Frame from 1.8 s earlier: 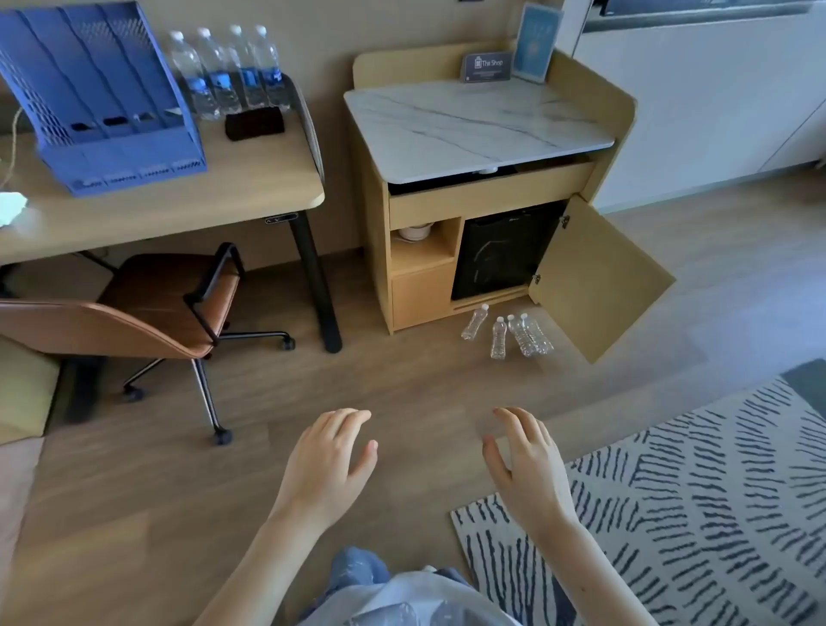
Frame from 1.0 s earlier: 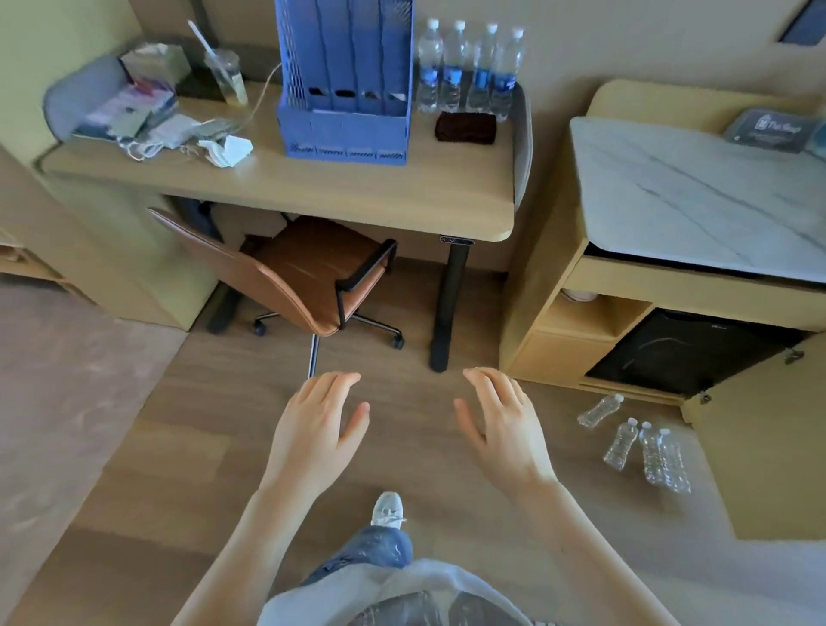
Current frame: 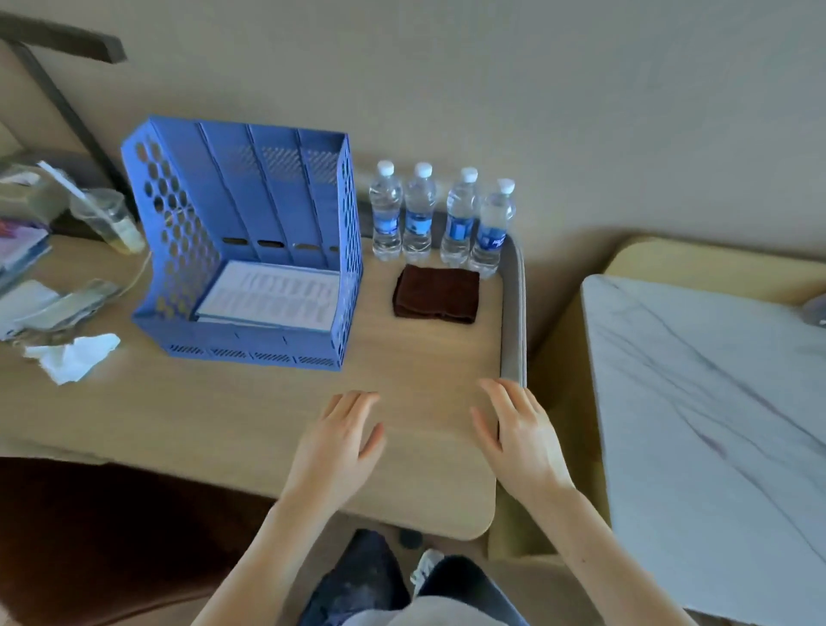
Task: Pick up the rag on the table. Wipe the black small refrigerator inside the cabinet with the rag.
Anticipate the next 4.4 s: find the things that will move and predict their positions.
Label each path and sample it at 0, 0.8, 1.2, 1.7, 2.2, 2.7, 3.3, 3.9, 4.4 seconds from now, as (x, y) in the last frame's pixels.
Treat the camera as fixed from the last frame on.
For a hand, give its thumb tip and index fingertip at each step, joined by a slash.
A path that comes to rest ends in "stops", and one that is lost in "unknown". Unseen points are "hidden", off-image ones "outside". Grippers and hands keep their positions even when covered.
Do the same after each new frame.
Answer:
dark brown rag: (436, 293) (436, 293) (435, 291) (431, 295) (459, 323) (475, 362) outside outside hidden
left hand: (378, 433)/(377, 408) (421, 294)/(421, 283) (415, 299)/(414, 287) (409, 304)/(409, 292) (408, 331)/(408, 314) (409, 373)/(406, 350) (318, 579)/(332, 537) outside unknown
right hand: (475, 412)/(481, 389) (457, 291)/(465, 273) (455, 299)/(462, 282) (445, 304)/(453, 294) (465, 329)/(474, 310) (483, 363)/(495, 340) outside/(404, 614) outside unknown

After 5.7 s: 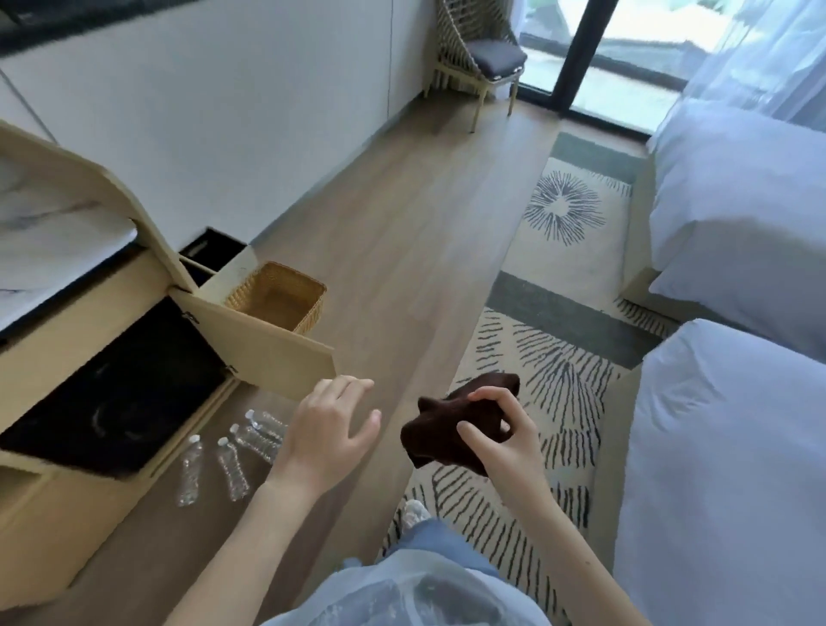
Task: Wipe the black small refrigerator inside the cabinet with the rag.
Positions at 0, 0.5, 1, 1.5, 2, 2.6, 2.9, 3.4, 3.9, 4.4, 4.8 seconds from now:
dark brown rag: (456, 425) (336, 353) (133, 452) (65, 429) (123, 443) (175, 462) (151, 442) (103, 411) (100, 399) (103, 395) (106, 395)
left hand: (376, 410)/(369, 392) (254, 426)/(231, 413) (39, 543)/(14, 532) outside (73, 477)/(68, 472) (150, 482)/(144, 468) (121, 462)/(113, 445) (51, 428)/(26, 413) (53, 442)/(33, 429) stops
right hand: (463, 427)/(468, 402) (347, 351)/(333, 330) (147, 445)/(120, 424) (79, 427)/(56, 407) (133, 442)/(114, 426) (182, 459)/(163, 454) (154, 437)/(137, 430) (93, 401)/(98, 383) (76, 404)/(86, 387) (85, 395)/(91, 384) (92, 394)/(94, 385)

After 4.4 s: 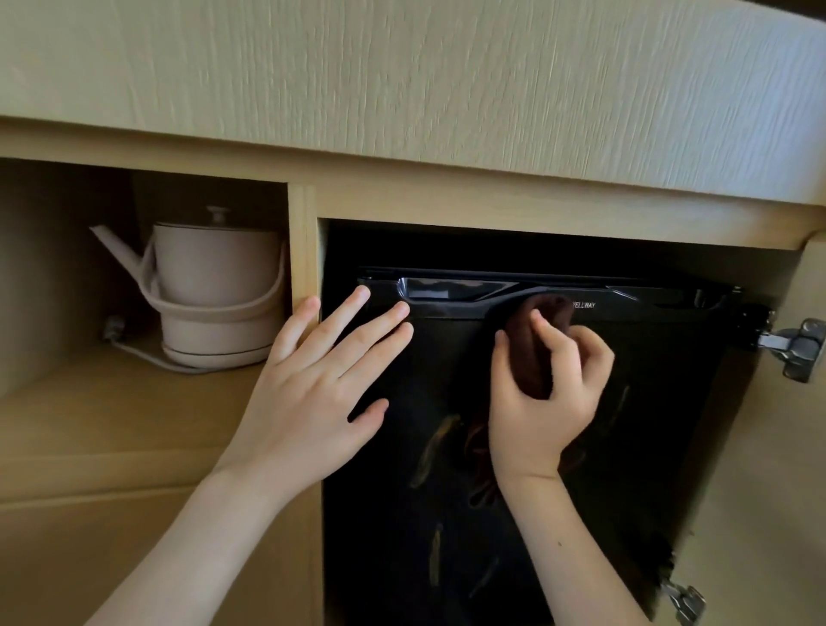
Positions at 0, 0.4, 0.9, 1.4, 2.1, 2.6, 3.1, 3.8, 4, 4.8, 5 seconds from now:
dark brown rag: (529, 364) (533, 371) (446, 433) (442, 444) (434, 441) (406, 443) (440, 437) (479, 422) (498, 371) (512, 388) (610, 415)
left hand: (379, 387)/(402, 315) (375, 389)/(401, 313) (369, 391)/(396, 316) (365, 391)/(384, 315) (347, 390)/(375, 312) (344, 390)/(372, 311) (378, 393)/(384, 313) (399, 388)/(416, 317) (401, 387)/(416, 319) (439, 393)/(445, 316) (441, 391)/(446, 314)
right hand: (505, 336)/(534, 319) (512, 348)/(537, 325) (432, 425)/(433, 396) (409, 447)/(408, 413) (406, 451)/(404, 412) (378, 452)/(376, 417) (408, 438)/(411, 403) (462, 406)/(467, 373) (484, 345)/(502, 316) (505, 375)/(515, 342) (633, 342)/(657, 327)

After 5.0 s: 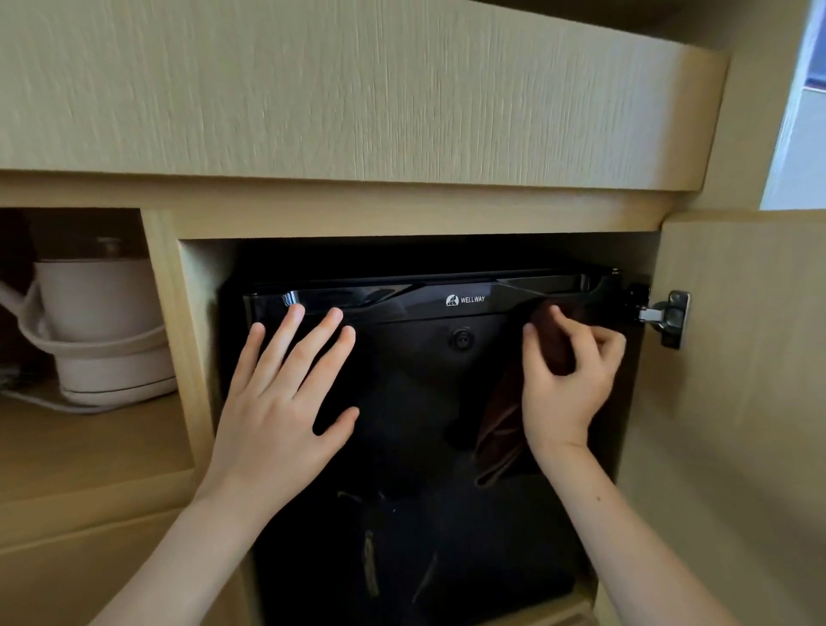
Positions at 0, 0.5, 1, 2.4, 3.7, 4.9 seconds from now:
dark brown rag: (515, 400) (522, 399) (549, 403) (534, 462) (471, 434) (415, 516)
left hand: (348, 397)/(343, 321) (372, 396)/(380, 321) (403, 394)/(415, 326) (405, 394)/(410, 324) (377, 407)/(386, 347) (341, 430)/(363, 369)
right hand: (527, 329)/(547, 312) (535, 329)/(553, 313) (567, 330)/(586, 318) (576, 387)/(589, 389) (506, 354)/(526, 349) (421, 466)/(442, 446)

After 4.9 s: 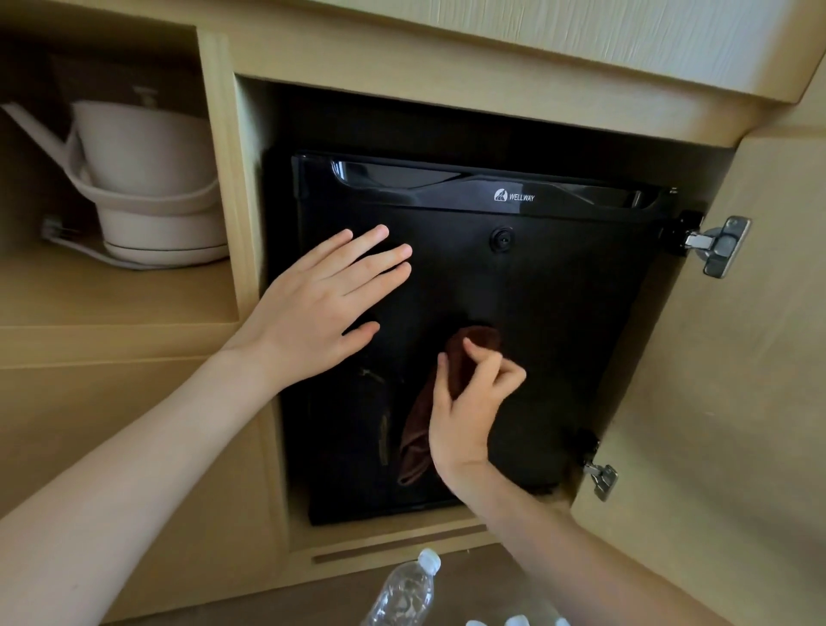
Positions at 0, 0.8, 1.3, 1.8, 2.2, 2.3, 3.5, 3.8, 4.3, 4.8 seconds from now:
dark brown rag: (431, 400) (423, 327) (399, 362) (365, 399) (402, 429) (405, 420) (427, 437) (385, 393) (384, 395) (378, 423)
left hand: (372, 313)/(401, 255) (333, 315)/(349, 246) (333, 313)/(351, 246) (322, 311)/(347, 247) stops
right hand: (441, 359)/(464, 343) (411, 317)/(417, 288) (381, 350)/(382, 324) (351, 389)/(347, 364) (321, 448)/(315, 429) (316, 432)/(309, 400) (341, 457)/(342, 433) (370, 376)/(369, 346) (370, 379)/(369, 350) (362, 417)/(357, 388)

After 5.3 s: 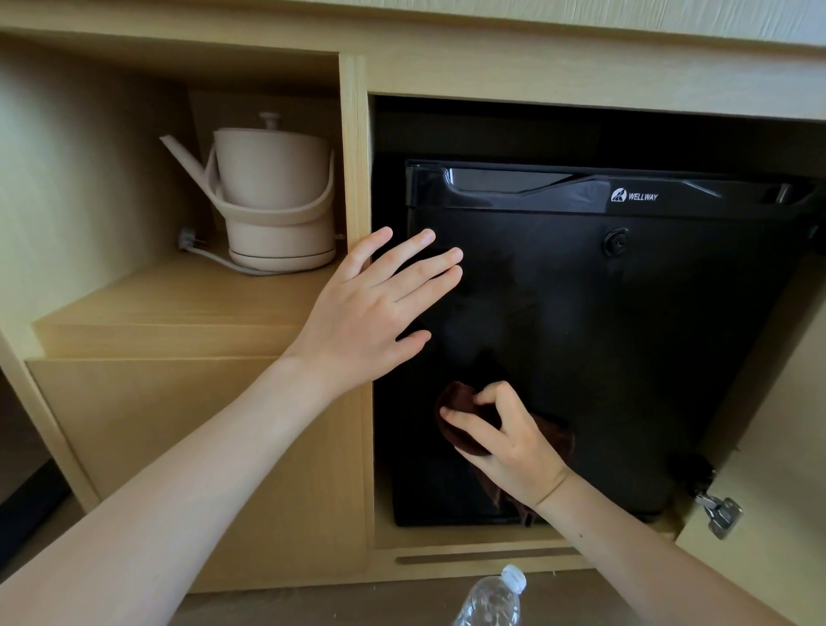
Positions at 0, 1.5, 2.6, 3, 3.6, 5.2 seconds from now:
dark brown rag: (470, 436) (424, 400) (432, 412) (439, 420) (451, 430) (478, 489)
left hand: (425, 316)/(451, 256) (424, 314)/(446, 257) (427, 314)/(448, 257) (427, 315)/(448, 255) (427, 315)/(450, 258) (505, 357)/(507, 307)
right hand: (453, 432)/(449, 401) (413, 375)/(432, 359) (460, 373)/(480, 374) unknown

